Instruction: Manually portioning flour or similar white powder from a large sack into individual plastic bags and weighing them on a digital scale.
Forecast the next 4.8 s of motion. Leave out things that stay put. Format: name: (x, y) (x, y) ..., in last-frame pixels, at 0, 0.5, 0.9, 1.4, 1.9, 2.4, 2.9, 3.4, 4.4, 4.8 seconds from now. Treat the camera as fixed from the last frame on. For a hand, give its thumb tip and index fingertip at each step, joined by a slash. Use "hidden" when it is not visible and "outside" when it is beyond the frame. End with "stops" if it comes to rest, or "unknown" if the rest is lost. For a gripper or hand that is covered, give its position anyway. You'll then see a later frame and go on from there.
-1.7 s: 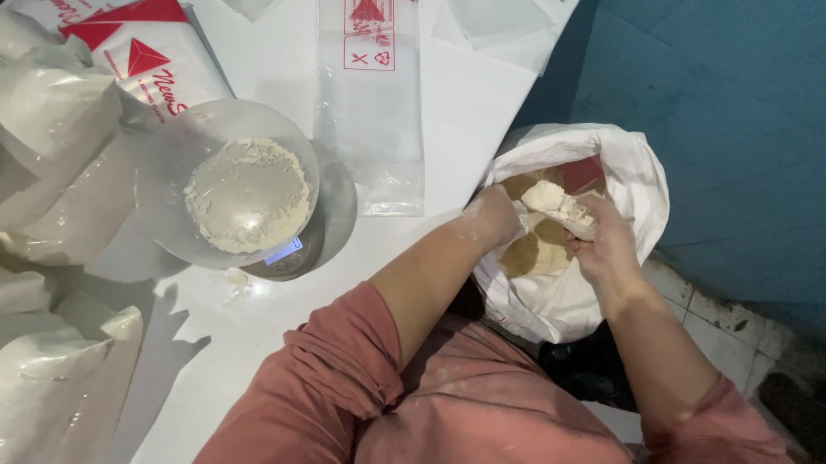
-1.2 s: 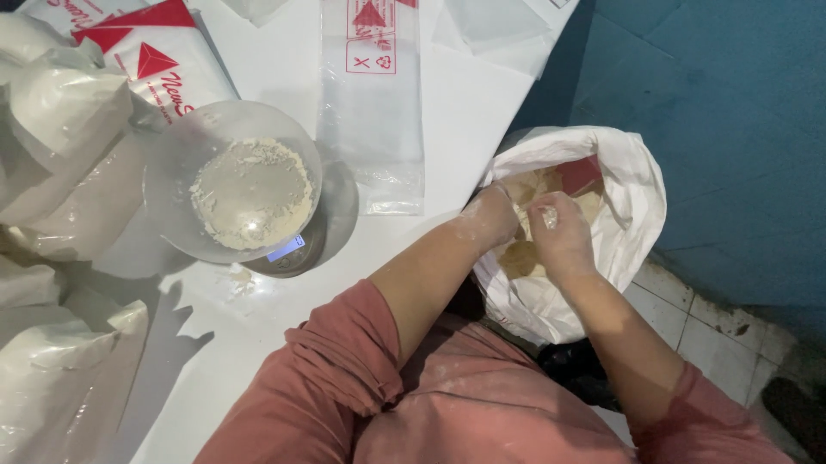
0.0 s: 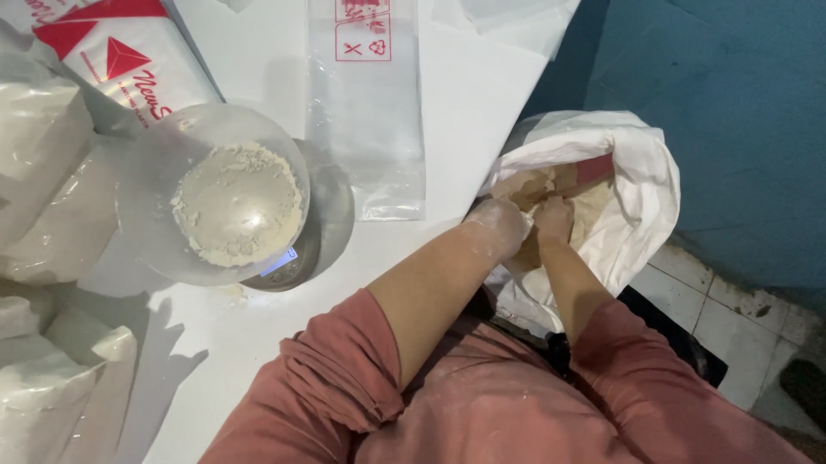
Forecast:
clear plastic scoop: (533, 202) (546, 211) (579, 213) (544, 221) (574, 217) (546, 207) (530, 202) (568, 197) (554, 217) (560, 192)
left hand: (508, 225)/(511, 220) (516, 226)/(507, 234) (519, 218)/(511, 229) (521, 229)/(513, 227) (504, 231)/(502, 238) (507, 238)/(498, 245) (516, 242)/(507, 253) (537, 222)/(521, 233) (526, 200)/(523, 203) (529, 226)/(521, 237)
right hand: (547, 200)/(552, 201) (559, 204)/(556, 207) (599, 195)/(600, 195) (538, 219)/(535, 213) (594, 194)/(596, 184) (536, 177)/(546, 166) (529, 218)/(538, 207) (588, 186)/(590, 191) (561, 217)/(569, 207) (579, 190)/(580, 190)

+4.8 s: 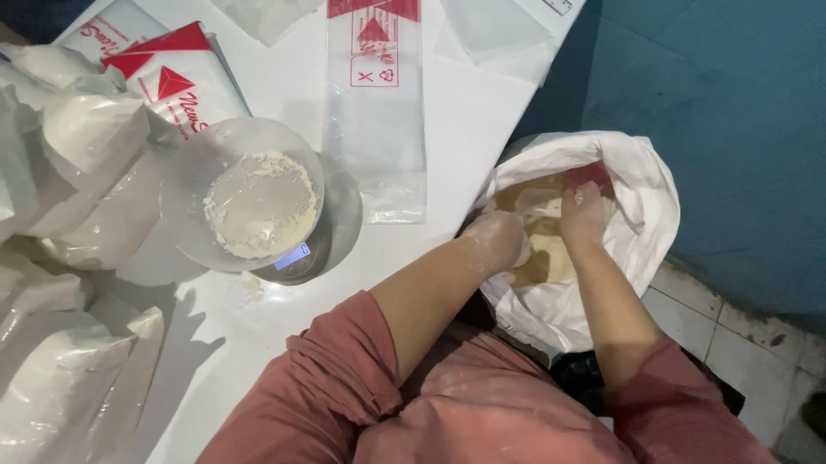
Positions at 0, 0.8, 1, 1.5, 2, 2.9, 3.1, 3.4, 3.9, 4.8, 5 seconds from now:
clear plastic scoop: (549, 206) (565, 208) (569, 208) (582, 210) (555, 230) (536, 215) (534, 213) (530, 211) (572, 219) (558, 209) (549, 190)
clear plastic bag for flour: (521, 247) (533, 236) (539, 224) (526, 235) (518, 242) (525, 251) (525, 250) (531, 249) (534, 236) (531, 246) (528, 247)
left hand: (519, 237)/(512, 247) (524, 213)/(526, 219) (529, 202)/(534, 206) (518, 206)/(518, 205) (520, 208)/(520, 206) (493, 273)/(513, 250) (516, 253)/(518, 243) (512, 254)/(502, 256) (515, 230)/(507, 236) (498, 246)/(498, 250) (503, 257)/(512, 251)
right hand: (566, 204)/(567, 205) (534, 211)/(547, 221) (552, 206)/(551, 206) (606, 204)/(607, 202) (572, 207)/(574, 206) (533, 205)/(542, 174) (520, 201)/(525, 182) (536, 223)/(541, 225) (592, 205)/(593, 204) (571, 195)/(576, 193) (550, 190)/(554, 182)

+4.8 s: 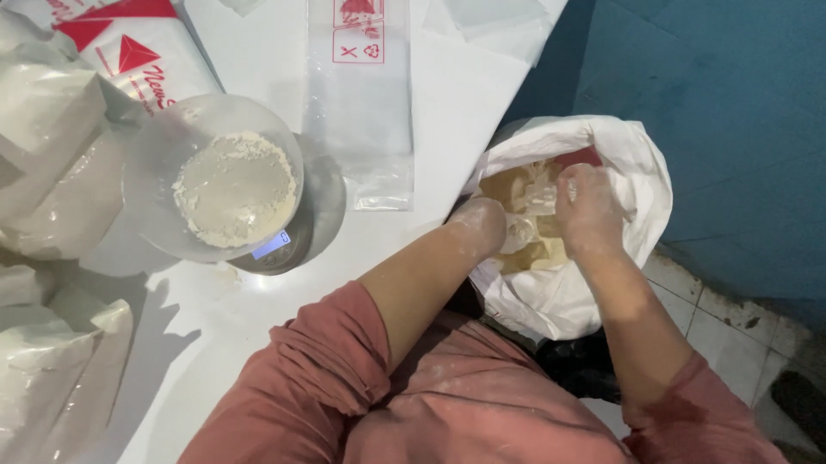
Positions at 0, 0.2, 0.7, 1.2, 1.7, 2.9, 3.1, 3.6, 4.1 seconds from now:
clear plastic scoop: (546, 196) (538, 176) (534, 186) (531, 194) (548, 221) (535, 231) (566, 212) hidden hidden
clear plastic bag for flour: (518, 233) (515, 234) (513, 231) (515, 233) (512, 235) (516, 236) (521, 233) (514, 240) (595, 205)
left hand: (485, 233)/(484, 237) (489, 244)/(498, 238) (494, 239)/(491, 239) (493, 229)/(489, 234) (504, 223)/(493, 228) (488, 224)/(485, 225) (503, 228)/(501, 228) (521, 201)/(523, 205) (600, 250)/(583, 159)
right hand: (560, 181)/(565, 180) (539, 176)/(543, 168) (500, 163)/(516, 147) (534, 194)/(543, 194) (570, 202)/(575, 203) (535, 242)/(541, 243) (539, 234)/(550, 242) (538, 234)/(539, 239) (631, 188)/(629, 190)

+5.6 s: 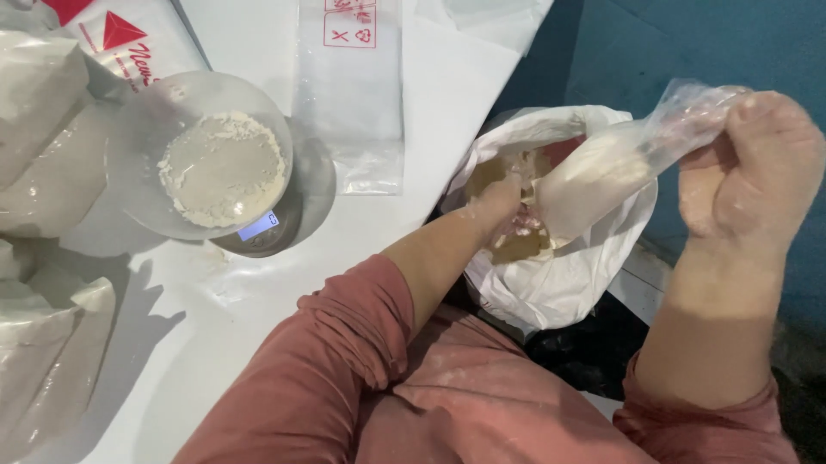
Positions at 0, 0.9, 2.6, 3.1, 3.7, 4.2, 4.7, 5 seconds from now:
clear plastic bag for flour: (609, 171) (609, 190) (643, 166) (519, 60) (93, 86) (104, 94) (118, 119) (129, 113)
left hand: (515, 168)/(532, 198) (511, 154)/(514, 173) (568, 218)/(580, 130) (496, 169)/outside (107, 132)/outside (140, 144)/outside (160, 171)/outside (158, 161)/outside
right hand: (735, 103)/(728, 120) (787, 93)/(771, 137) (761, 98)/(753, 105) unknown

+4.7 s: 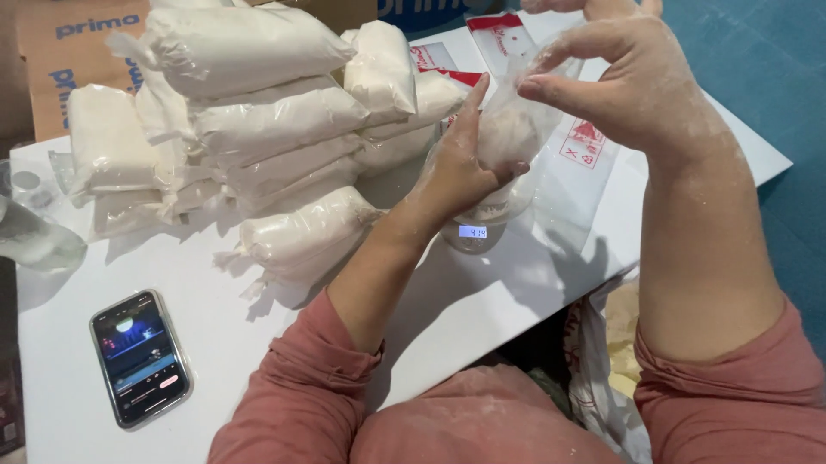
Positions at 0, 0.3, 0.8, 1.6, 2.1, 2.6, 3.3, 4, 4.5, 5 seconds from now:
clear plastic scoop: hidden hidden hidden hidden hidden hidden hidden (753, 243) (679, 145) outside
clear plastic bag for flour: (508, 135) (507, 136) (508, 135) (502, 126) (502, 126) (502, 126) (502, 126) (502, 126) (502, 126) (496, 117)
left hand: (527, 165)/(482, 79) (518, 161)/(478, 77) (519, 164)/(484, 83) (515, 164)/(462, 63) (658, 287)/(683, 174) (720, 331)/(732, 287) (711, 304)/(704, 278) (720, 249)/(750, 176) (529, 120)/(465, 13) (503, 121)/(457, 29)
right hand: (517, 91)/(537, 85) (536, 79)/(552, 88) (541, 82)/(553, 61) (508, 182)/(586, 100) (630, 235)/(713, 172) (678, 322)/(679, 319) (627, 232)/(636, 228) (797, 219)/(782, 221) unknown

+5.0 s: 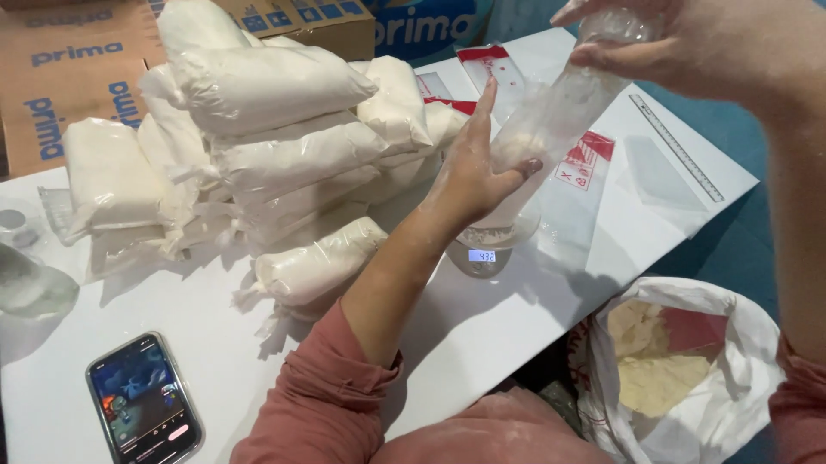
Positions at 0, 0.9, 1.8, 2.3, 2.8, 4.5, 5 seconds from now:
clear plastic scoop: (599, 54) (565, 100) (640, 57) (701, 119) (762, 179) (637, 62) (553, 104)
clear plastic bag for flour: (520, 157) (525, 155) (534, 153) (544, 168) (544, 168) (544, 168) (521, 166)
left hand: (536, 164)/(489, 79) (545, 179)/(503, 85) (548, 164)/(505, 74) (582, 207)/(547, 96) (644, 318)/(675, 216) (591, 184)/(550, 67) (544, 186)/(499, 108)
right hand: (570, 64)/(566, 40) (553, 78)/(551, 85) (673, 13)/(658, 17) unknown

